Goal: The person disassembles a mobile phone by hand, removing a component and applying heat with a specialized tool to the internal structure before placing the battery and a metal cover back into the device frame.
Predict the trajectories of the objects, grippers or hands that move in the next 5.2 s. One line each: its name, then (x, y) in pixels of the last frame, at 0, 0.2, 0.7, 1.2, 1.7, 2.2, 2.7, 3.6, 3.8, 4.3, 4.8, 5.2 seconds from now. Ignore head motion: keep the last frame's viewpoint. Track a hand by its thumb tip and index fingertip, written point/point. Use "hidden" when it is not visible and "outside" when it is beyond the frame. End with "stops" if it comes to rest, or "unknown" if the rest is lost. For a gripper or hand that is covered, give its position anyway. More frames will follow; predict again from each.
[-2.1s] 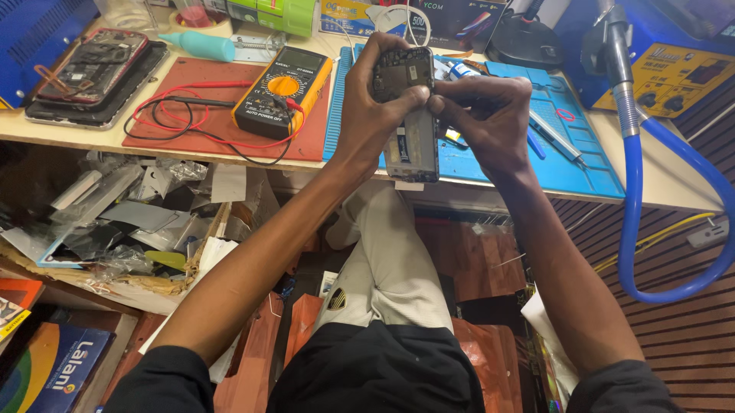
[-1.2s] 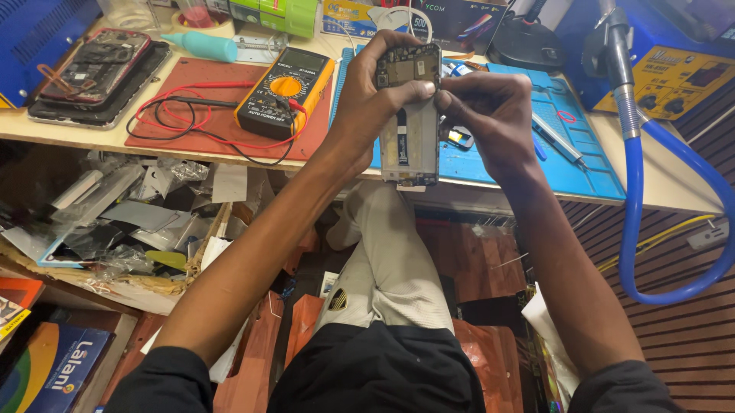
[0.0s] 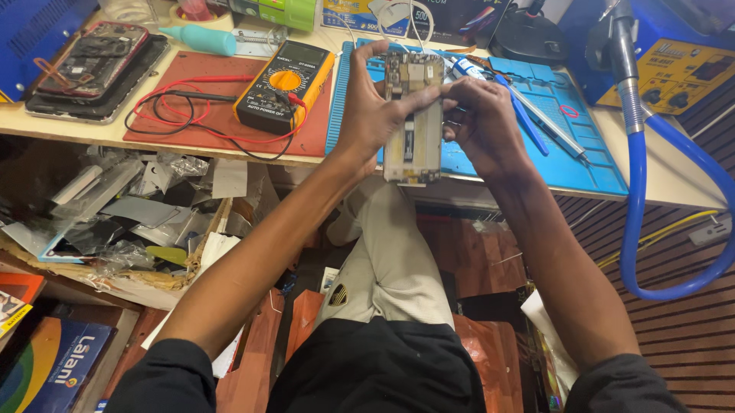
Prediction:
opened phone chassis: (412, 117) (415, 112) (400, 115) (368, 85) (358, 74) (383, 64) (406, 77) (405, 143) (400, 144) (399, 136) (404, 144) (401, 145)
left hand: (429, 96)/(391, 53) (429, 74)/(443, 78) (400, 63)/(434, 81) (362, 54)/(375, 59) (328, 39)/(369, 40) (368, 58)/(374, 51) (382, 83)/(381, 51) (403, 77)/(420, 107) (409, 101)/(421, 112) (397, 93)/(405, 94) (401, 100)/(412, 89) (403, 99)/(415, 88)
right hand: (453, 87)/(450, 95) (464, 78)/(449, 85) (452, 89)/(437, 96) (481, 97)/(472, 77) (458, 120)/(452, 98) (470, 101)/(463, 85) (465, 97)/(458, 83) (457, 118)/(437, 85) (461, 117)/(442, 85) (469, 122)/(465, 99) (467, 113)/(447, 93) (443, 114)/(445, 90)

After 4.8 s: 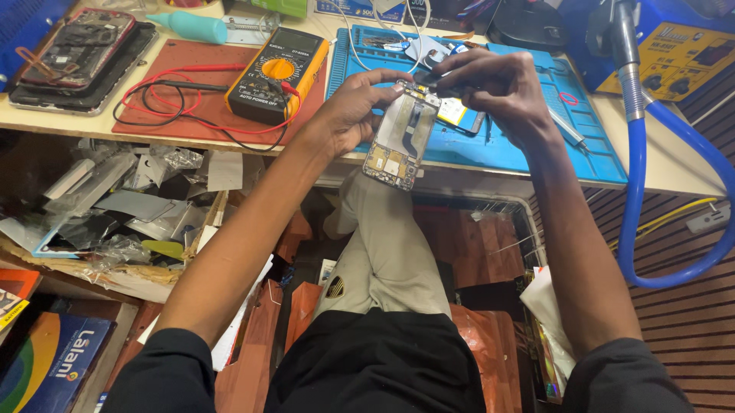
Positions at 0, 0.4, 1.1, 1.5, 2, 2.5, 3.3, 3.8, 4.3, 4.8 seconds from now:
opened phone chassis: (402, 135) (399, 136) (403, 137) (404, 135) (404, 135) (402, 136) (400, 141) (416, 141) (412, 146) (428, 140)
small dark cover plate: hidden (429, 92) (435, 80) (439, 66) (431, 68) (415, 88) (422, 96) (425, 92) (427, 95) (431, 91)
left hand: (400, 90)/(410, 79) (401, 89)/(414, 77) (418, 102)/(420, 92) (401, 99)/(414, 73) (404, 96)/(414, 78) (403, 97)/(414, 78) (408, 85)/(413, 85) (406, 66)/(418, 95) (424, 93)/(429, 99) (413, 76)/(426, 95)
right hand: (467, 103)/(447, 82) (442, 104)/(444, 79) (438, 94)/(446, 59) (445, 80)/(450, 61) (444, 83)/(446, 65) (430, 101)/(430, 82) (441, 105)/(437, 98) (449, 95)/(444, 99) (450, 101)/(439, 98) (447, 98)/(438, 98)

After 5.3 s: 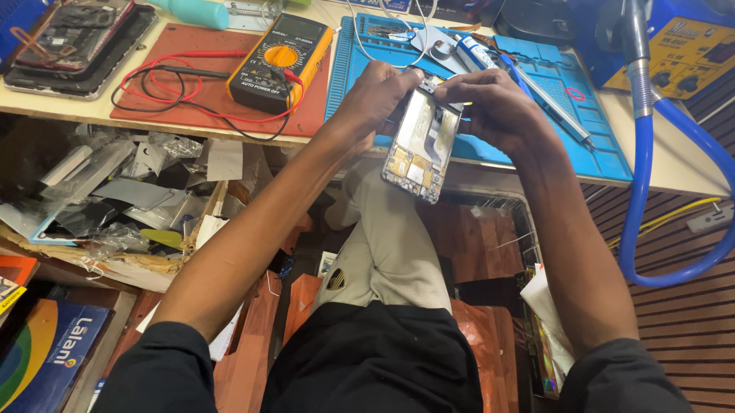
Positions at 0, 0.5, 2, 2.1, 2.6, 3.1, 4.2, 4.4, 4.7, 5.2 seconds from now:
opened phone chassis: (424, 138) (395, 126) (377, 107) (374, 110) (363, 111) (361, 96) (371, 112) stops
small dark cover plate: (434, 86) (425, 82) (407, 62) (404, 69) (396, 69) (387, 48) (395, 70) stops
yellow-edged phone battery: (458, 101) (458, 101) (458, 101) (458, 101) (451, 94) (441, 94) (486, 58) (494, 64) (478, 90) (466, 80)
left hand: (418, 69)/(409, 88) (419, 68)/(428, 84) (395, 48)/(420, 75) (392, 58)/(413, 78) (385, 51)/(397, 57) (376, 31)/(388, 37) (386, 55)/(396, 62) stops
right hand: (447, 93)/(439, 94) (486, 70)/(470, 61) (300, 372)/(247, 341) (349, 261)/(304, 237) (457, 113)/(476, 91) (449, 111)/(463, 80) (506, 59)/(508, 41) (516, 59)/(522, 43) (491, 86)/(495, 65) (472, 108)/(470, 100)

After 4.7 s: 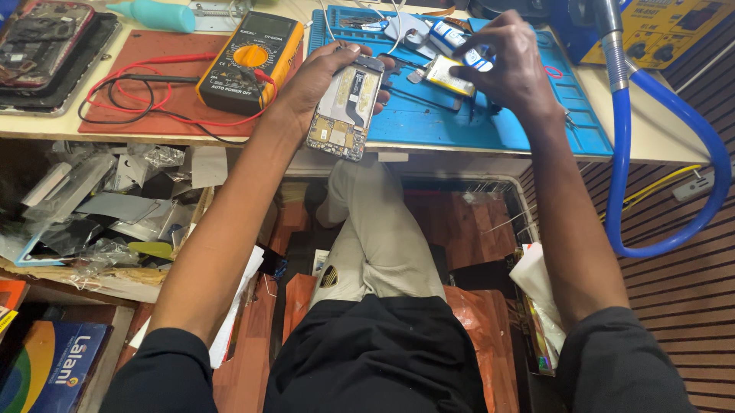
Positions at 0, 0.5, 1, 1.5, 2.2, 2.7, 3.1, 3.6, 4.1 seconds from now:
opened phone chassis: (346, 108) (345, 108) (344, 107) (344, 108) (372, 127) (369, 123) (370, 118) (370, 112) (368, 111)
small dark cover plate: (366, 63) (366, 64) (365, 64) (364, 64) (398, 79) (391, 73) (387, 67) (380, 59) (378, 63)
yellow-edged phone battery: (450, 76) (436, 70) stops
left hand: (356, 47)/(367, 53) (354, 47)/(367, 53) (354, 48)/(364, 54) (353, 48)/(365, 54) (390, 63)/(398, 68) (377, 64)/(392, 60) (375, 70)/(386, 57) (374, 68)/(380, 49) (374, 63)/(374, 54)
right hand: (462, 71)/(465, 49) (446, 94)/(443, 86) (438, 98)/(432, 89) (437, 100)/(441, 92) (416, 82)/(433, 85) (426, 57)/(438, 49) (421, 52)/(424, 53) (410, 63)/(416, 60) (430, 96)/(420, 89)

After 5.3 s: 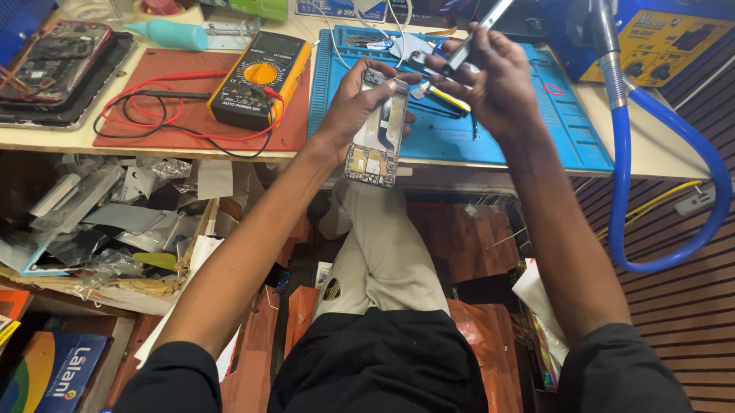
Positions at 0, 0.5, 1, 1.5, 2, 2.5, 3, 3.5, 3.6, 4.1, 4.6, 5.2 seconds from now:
silver electric screwdriver: (481, 31) (483, 38) (486, 39) (484, 37) (480, 38) (478, 37) (478, 35) (473, 35) (473, 34) (475, 33) (496, 31) (475, 37)
left hand: (398, 87)/(391, 76) (403, 87)/(397, 77) (404, 85)/(398, 79) (396, 72)/(393, 78) (401, 84)/(395, 78) (402, 85)/(392, 80) (403, 84)/(394, 81) (401, 84)/(393, 79) (402, 83)/(392, 80) (403, 84)/(392, 80) (387, 81)/(382, 73) (383, 81)/(380, 73)
right hand: (482, 32)/(470, 30) (438, 48)/(465, 25) (433, 52)/(464, 27) (428, 56)/(457, 28) (425, 57)/(452, 32) (424, 56)/(452, 28) (424, 55)/(452, 29) (424, 56)/(449, 33) (423, 58)/(449, 34) (424, 57)/(450, 29) (454, 38)/(475, 26) (436, 50)/(460, 29)

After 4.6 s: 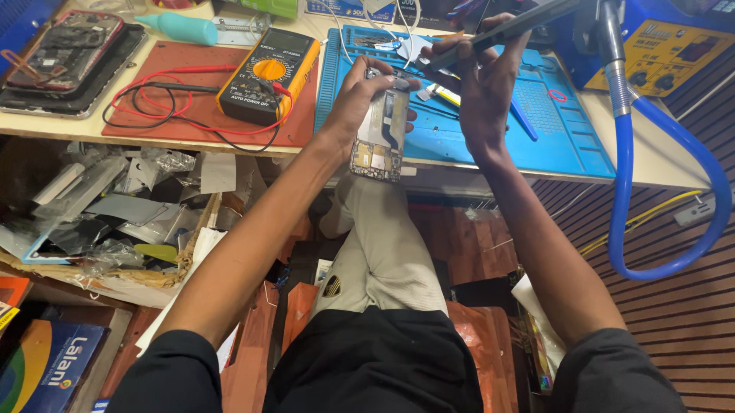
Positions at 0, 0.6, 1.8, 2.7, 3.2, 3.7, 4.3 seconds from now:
silver electric screwdriver: (505, 31) (483, 36) (483, 35) (484, 36) (485, 36) (485, 36) (524, 26)
left hand: (394, 80)/(389, 72) (390, 79)/(387, 72) (387, 96)/(389, 72) (381, 61)/(401, 69) (354, 41)/(395, 72) stops
right hand: (463, 38)/(484, 25) (443, 49)/(468, 28) (440, 54)/(464, 27) (440, 55)/(464, 27) (439, 56)/(463, 28) (437, 58)/(462, 28) (509, 26)/outside

